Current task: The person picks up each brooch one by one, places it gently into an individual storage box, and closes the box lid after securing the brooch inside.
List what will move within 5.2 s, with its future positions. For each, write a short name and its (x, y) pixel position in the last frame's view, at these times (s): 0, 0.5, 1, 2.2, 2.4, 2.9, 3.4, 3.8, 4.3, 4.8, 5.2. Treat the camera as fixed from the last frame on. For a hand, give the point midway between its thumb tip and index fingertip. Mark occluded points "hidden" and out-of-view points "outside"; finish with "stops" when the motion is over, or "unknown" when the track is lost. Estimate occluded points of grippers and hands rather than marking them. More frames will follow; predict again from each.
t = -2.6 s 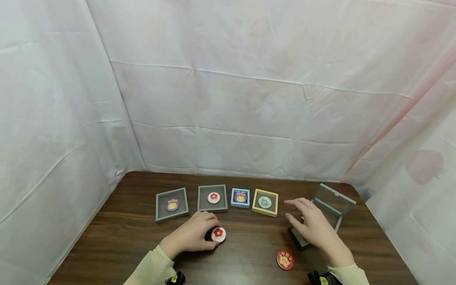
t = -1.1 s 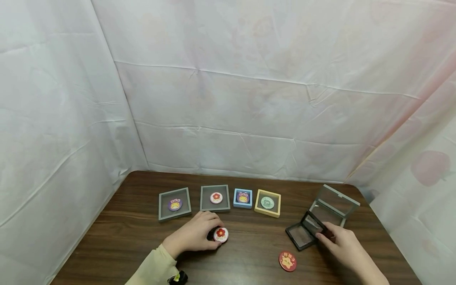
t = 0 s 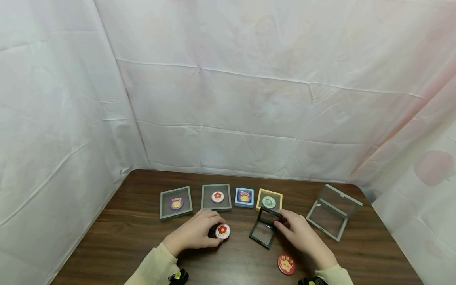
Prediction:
white round brooch with red flower: (222, 231) (223, 230) (227, 230) (249, 227) stops
small black hinged display box: (265, 228) (257, 225) (253, 223) (251, 224) stops
left hand: (222, 235) (223, 234) (228, 233) (245, 232) (246, 232) (247, 233) (247, 232) (246, 232) (243, 231) stops
right hand: (273, 220) (264, 215) (260, 216) (257, 215) (257, 215) (257, 216) (257, 217) (256, 217) (255, 220) (256, 217) (258, 214)

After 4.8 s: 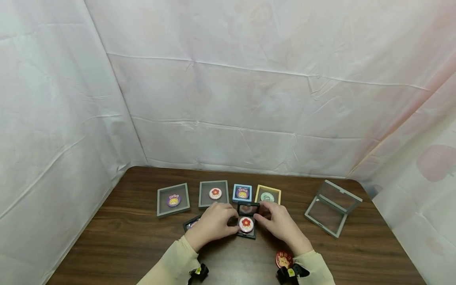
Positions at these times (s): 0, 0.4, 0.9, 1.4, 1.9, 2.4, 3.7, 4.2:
right hand: (253, 214) (256, 211) (256, 215) (255, 223) (253, 229) (247, 227) stops

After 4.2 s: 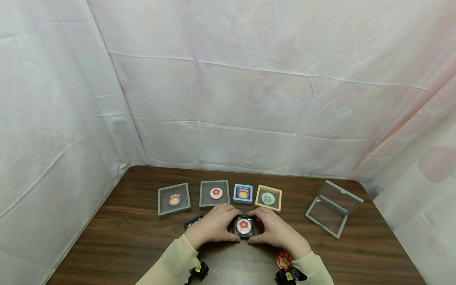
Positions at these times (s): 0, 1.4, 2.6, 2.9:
white round brooch with red flower: (244, 226) (244, 225) (234, 223) (232, 223)
small black hinged display box: (244, 226) (244, 226) (234, 223) (232, 223)
left hand: (240, 229) (239, 228) (230, 225) (227, 225)
right hand: (247, 230) (247, 229) (252, 225) (257, 221)

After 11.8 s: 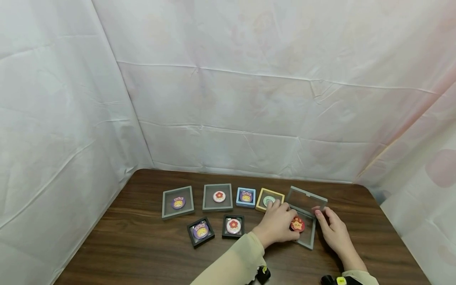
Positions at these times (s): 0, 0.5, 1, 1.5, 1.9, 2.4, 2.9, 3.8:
left hand: (298, 227) (299, 228) (299, 227) (297, 226) (285, 218) (283, 219) (284, 224) (283, 233)
right hand: (315, 213) (316, 213) (316, 213) (316, 208) (315, 215) (314, 224) (313, 224) (311, 227)

